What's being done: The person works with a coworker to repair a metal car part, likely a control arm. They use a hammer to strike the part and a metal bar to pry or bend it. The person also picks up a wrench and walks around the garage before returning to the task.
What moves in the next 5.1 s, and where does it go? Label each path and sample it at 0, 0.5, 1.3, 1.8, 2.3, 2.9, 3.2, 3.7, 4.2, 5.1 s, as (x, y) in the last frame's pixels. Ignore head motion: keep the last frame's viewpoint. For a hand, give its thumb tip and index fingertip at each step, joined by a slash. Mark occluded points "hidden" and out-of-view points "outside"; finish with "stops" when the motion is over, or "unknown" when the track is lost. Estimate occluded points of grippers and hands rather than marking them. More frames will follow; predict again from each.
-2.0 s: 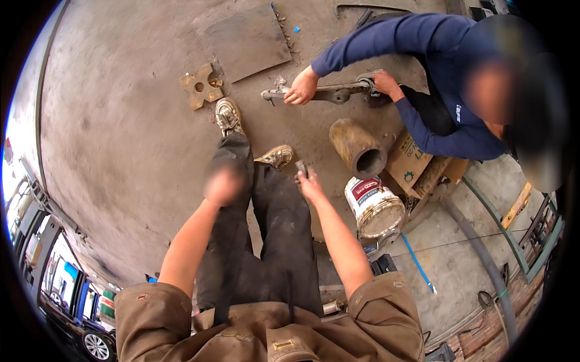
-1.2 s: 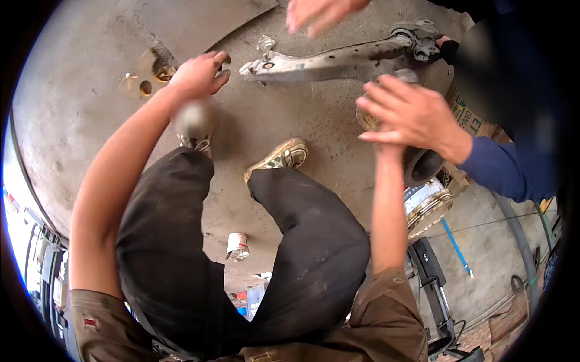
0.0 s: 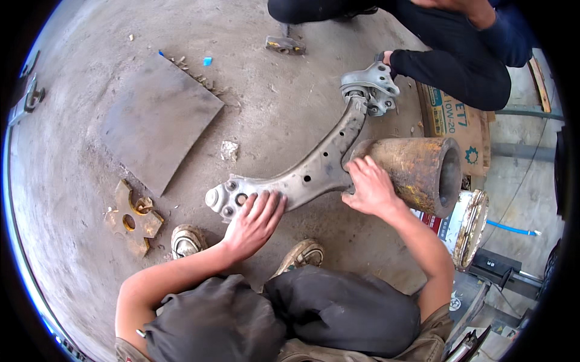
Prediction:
metal car control arm: (317, 168) (284, 162) (293, 159) (287, 160) (291, 167) (294, 158) (295, 154) (295, 166) (300, 160) (295, 166)
left hand: (270, 224)/(282, 199) (236, 197)/(244, 160) (285, 179)/(291, 145) (278, 180)/(280, 157) (278, 180)/(278, 161) (282, 179)/(280, 164) (281, 177)/(279, 159) (287, 178)/(281, 156) (289, 174)/(283, 154) (290, 168)/(280, 142)
right hand: (348, 193)/(351, 165) (299, 184)/(306, 144) (314, 160)/(322, 134) (312, 148)/(314, 131) (319, 163)/(309, 137) (326, 147)/(310, 135) (324, 141)/(310, 133) (452, 230)/(426, 289) (457, 229)/(464, 200) (459, 166)/(461, 171)

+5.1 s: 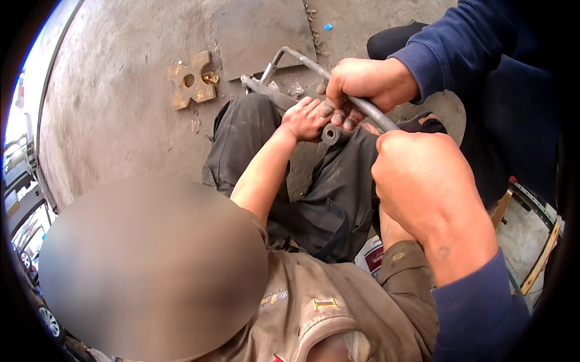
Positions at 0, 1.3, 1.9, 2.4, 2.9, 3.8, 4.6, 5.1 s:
right hand: (402, 177)/(403, 182) (394, 197)/(394, 202) (411, 180)/(416, 181) (420, 171)/(417, 173) (392, 160)/(398, 153) (372, 119)/(383, 116) (375, 118)/(387, 110) (383, 111)/(387, 110)

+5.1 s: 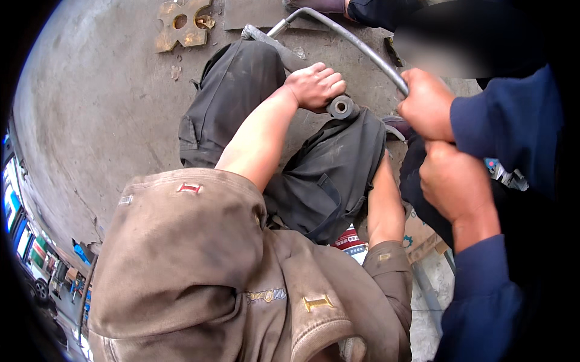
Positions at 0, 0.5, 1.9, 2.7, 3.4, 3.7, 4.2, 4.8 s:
metal car control arm: (339, 103) (340, 102) (332, 106) (333, 107) (320, 84) (268, 47) (265, 47) (261, 44)
left hand: (331, 97)/(331, 88) (334, 96)/(333, 86) (328, 100)/(331, 90) (325, 104)/(331, 91) (353, 98)/(351, 89) (363, 113)/(361, 100) (365, 113)/(358, 100) (372, 108)/(355, 96)
right hand: (398, 101)/(402, 101) (410, 101)/(411, 100) (397, 112)/(405, 124) (374, 99)/(391, 101) (325, 95)/(334, 89) (324, 97)/(336, 84) (320, 91)/(333, 80) (320, 93)/(332, 83)

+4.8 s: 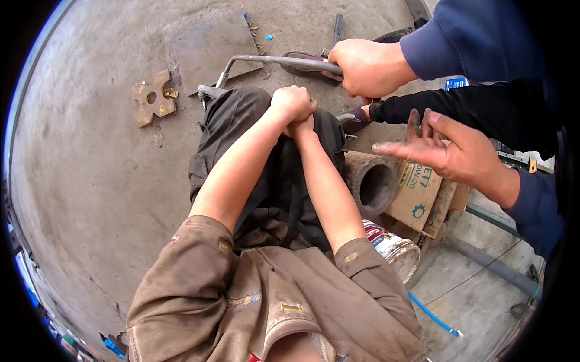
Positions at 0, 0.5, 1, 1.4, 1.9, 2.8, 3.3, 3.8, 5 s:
metal car control arm: (216, 93) (213, 93) (220, 84) (251, 90) (248, 88) (212, 86) stops
left hand: (313, 103)/(298, 103) (307, 98)/(301, 98) (307, 84)/(298, 80) (303, 80)/(294, 76) (298, 77)/(286, 72) (305, 87)/(297, 85) (307, 85)/(297, 85) (307, 85)/(296, 84) (308, 86)/(289, 82)
right hand: (273, 115)/(279, 104) (280, 117)/(286, 107) (280, 100)/(289, 88) (277, 98)/(287, 85) (269, 94)/(276, 82) (280, 100)/(277, 83) (286, 97)/(275, 88) (283, 100)/(275, 87) (277, 100)/(270, 88)

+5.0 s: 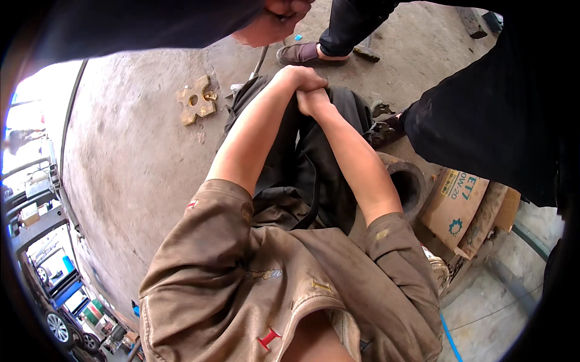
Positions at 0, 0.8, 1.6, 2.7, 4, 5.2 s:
metal car control arm: (238, 89) (266, 93) (262, 94) (265, 93) (266, 93) (272, 94)
left hand: (327, 86)/(313, 83) (310, 83)/(308, 80) (292, 77)/(295, 83) (286, 93)/(286, 84) (290, 94)/(290, 83) (287, 92)/(284, 81)
right hand: (301, 100)/(295, 90) (289, 102)/(293, 92) (292, 90)/(297, 84) stops

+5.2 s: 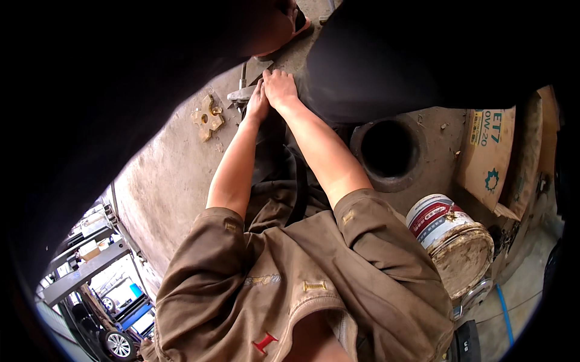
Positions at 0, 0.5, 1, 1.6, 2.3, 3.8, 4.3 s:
metal car control arm: (246, 93) (241, 99) (250, 94) (231, 106) (232, 100) (242, 109) hidden
left hand: (262, 86)/(259, 78) (260, 97)/(258, 85) (245, 104)/(242, 90) (252, 96)/(252, 88) (253, 89)/(251, 81) (259, 263)/(271, 261) (162, 316)/(167, 311)
right hand: (265, 83)/(268, 76) (259, 89)/(261, 82) (246, 91)/(246, 85) (253, 92)/(253, 85) (252, 85)/(252, 78) (274, 142)/(272, 137) (154, 238)/(159, 229)

